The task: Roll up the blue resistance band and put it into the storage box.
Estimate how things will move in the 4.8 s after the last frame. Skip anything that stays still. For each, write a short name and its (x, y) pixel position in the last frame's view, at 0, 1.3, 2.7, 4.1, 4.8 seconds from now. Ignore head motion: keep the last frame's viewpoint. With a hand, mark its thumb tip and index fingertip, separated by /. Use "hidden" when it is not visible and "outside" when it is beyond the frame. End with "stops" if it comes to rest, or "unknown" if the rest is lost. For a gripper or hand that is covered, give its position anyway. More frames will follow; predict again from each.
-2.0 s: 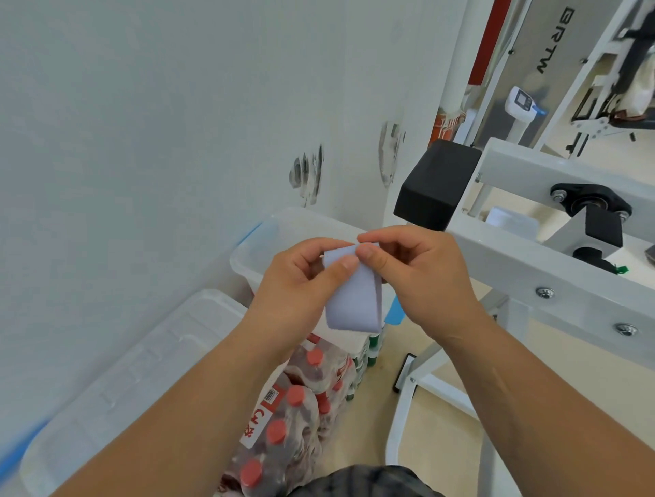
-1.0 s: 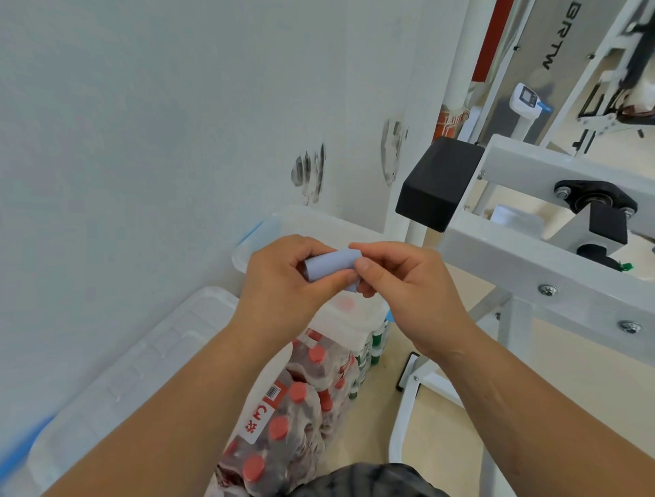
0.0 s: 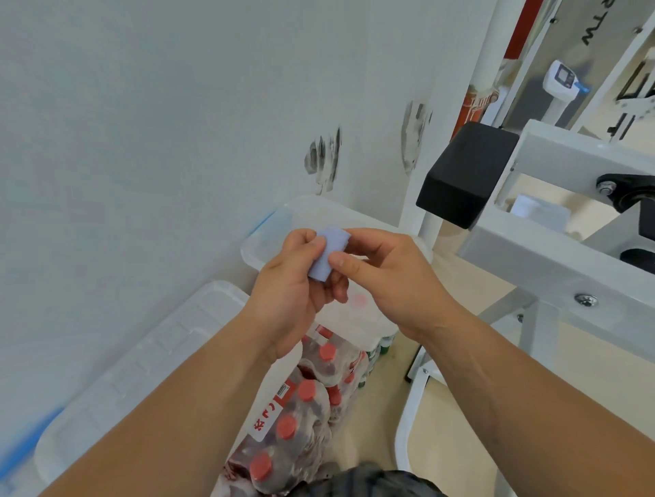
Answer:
blue resistance band: (329, 254) (277, 285) (281, 284) (287, 278) (299, 276)
translucent storage box with blue latches: (319, 264) (332, 257) (332, 258) (330, 260) (333, 273)
left hand: (322, 239)/(336, 246) (288, 284)/(268, 268) (293, 290)/(270, 265) (290, 286)/(264, 254) (255, 284)/(239, 259)
right hand: (336, 253)/(325, 246) (272, 286)/(287, 284) (292, 277)/(299, 274) (303, 268)/(295, 269) (320, 270)/(303, 265)

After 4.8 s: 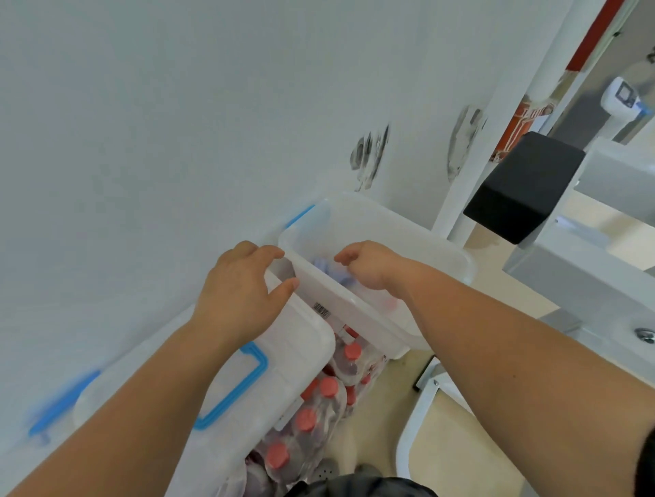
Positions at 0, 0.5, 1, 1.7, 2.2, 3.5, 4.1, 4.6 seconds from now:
white box lid with blue handle: (223, 384) (225, 383) (223, 382) (328, 266) (379, 261) (380, 259) (384, 261) (379, 273)
translucent storage box with blue latches: (374, 272) (374, 272) (374, 272) (374, 272) (374, 272) (374, 272) (387, 344) (380, 342)
left hand: (296, 275)/(281, 248) (215, 303)/(203, 283) (221, 339)/(198, 308) (258, 266)/(228, 224) (333, 252)/(316, 219) (327, 240)/(316, 213) (400, 313)/(393, 255) (386, 297)/(384, 254)
right hand: (356, 269)/(338, 261) (274, 255)/(275, 251) (280, 297)/(277, 279) (423, 222)/(427, 200) (463, 266)/(483, 247) (444, 296)/(479, 282) (429, 303)/(448, 294) (457, 297)/(477, 273)

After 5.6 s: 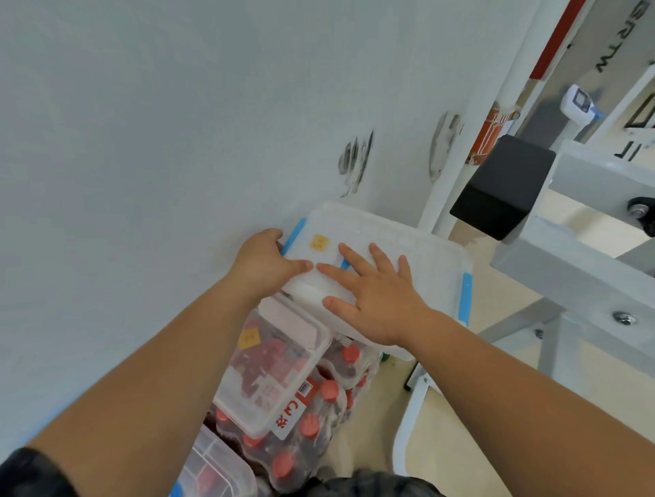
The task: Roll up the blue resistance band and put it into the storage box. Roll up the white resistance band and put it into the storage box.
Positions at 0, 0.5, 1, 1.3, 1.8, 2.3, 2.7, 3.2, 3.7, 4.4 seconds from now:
white box lid with blue handle: (379, 272) (385, 265) (395, 266) (391, 280) hidden hidden hidden hidden hidden hidden
translucent storage box with blue latches: (353, 333) (343, 321) (384, 341) (384, 341) hidden hidden hidden hidden hidden hidden
left hand: (313, 263)/(284, 236) (301, 237)/(303, 229) (266, 276)/(258, 255) (171, 368)/(159, 344) outside outside outside outside outside outside
right hand: (326, 296)/(322, 259) (314, 293)/(321, 249) (295, 283)/(306, 244) (191, 357)/(199, 297) outside outside outside outside outside outside

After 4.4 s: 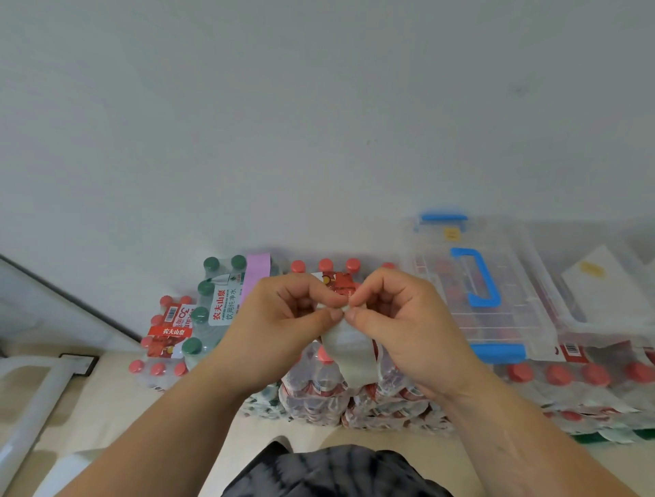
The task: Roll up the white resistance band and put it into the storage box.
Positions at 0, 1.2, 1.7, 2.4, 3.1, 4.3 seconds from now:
white resistance band: (352, 343) (352, 371) (348, 348) (345, 347) (353, 343) (354, 332)
left hand: (335, 307)/(346, 304) (339, 327)/(346, 320) (325, 302)/(342, 294) (326, 304)/(338, 298) (332, 298)/(335, 282) (347, 291)/(343, 281)
right hand: (345, 311)/(350, 306) (355, 313)/(350, 310) (349, 301)/(347, 294) (349, 304)/(347, 293) (348, 299)/(351, 288) (364, 290)/(356, 273)

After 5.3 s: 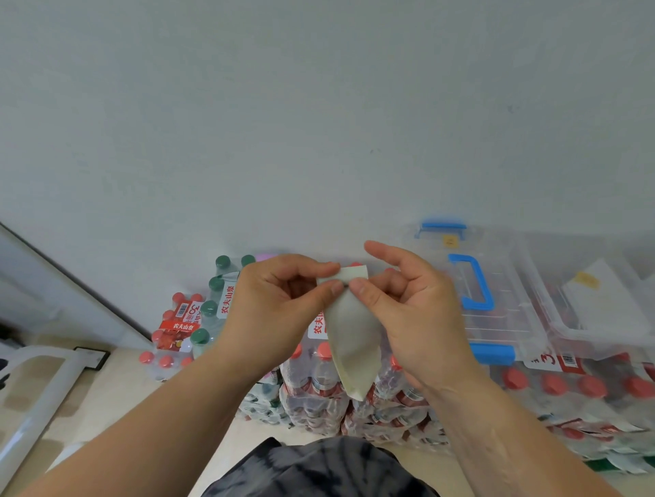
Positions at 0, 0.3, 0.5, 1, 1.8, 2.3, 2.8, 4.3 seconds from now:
white resistance band: (353, 328) (355, 314) (356, 311) (351, 317) (353, 301) (347, 294) (357, 311) (356, 292)
left hand: (338, 281)/(337, 268) (341, 289)/(339, 278) (335, 280)/(340, 262) (341, 292)/(335, 278) (328, 268)/(328, 257) (320, 256)/(322, 250) (333, 282)/(334, 272) (336, 263)/(337, 247)
right hand: (351, 281)/(360, 246) (358, 279)/(355, 258) (360, 275)/(363, 256) (358, 274)/(358, 256) (366, 256)/(358, 246) (347, 278)/(351, 248) (358, 261)/(360, 260) (352, 269)/(364, 232)

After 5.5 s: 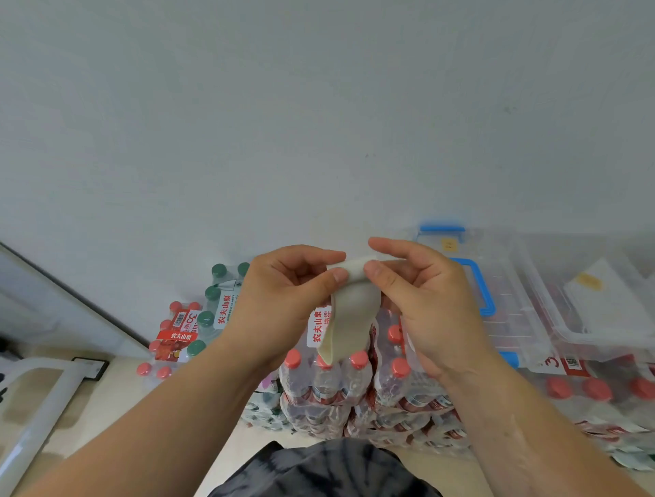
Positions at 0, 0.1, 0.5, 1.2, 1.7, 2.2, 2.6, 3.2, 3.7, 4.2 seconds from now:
white resistance band: (353, 302) (354, 299) (350, 303) (351, 305) (371, 303) (370, 292) (363, 286) (360, 287) (363, 290) (323, 272)
left hand: (343, 272)/(348, 258) (342, 274)/(347, 258) (343, 270)/(349, 254) (342, 275)/(343, 256) (356, 276)/(349, 255) (353, 275)/(346, 255) (343, 261)/(349, 254) (349, 264)/(352, 253) (363, 285)/(357, 261) (316, 269)/(315, 254)
right hand: (369, 261)/(369, 240) (376, 261)/(367, 247) (372, 269)/(369, 242) (373, 272)/(368, 251) (383, 255)/(382, 250) (379, 254)/(383, 244) (376, 264)/(384, 241) (376, 270)/(378, 246) (378, 268)/(375, 251) (342, 258)/(338, 248)

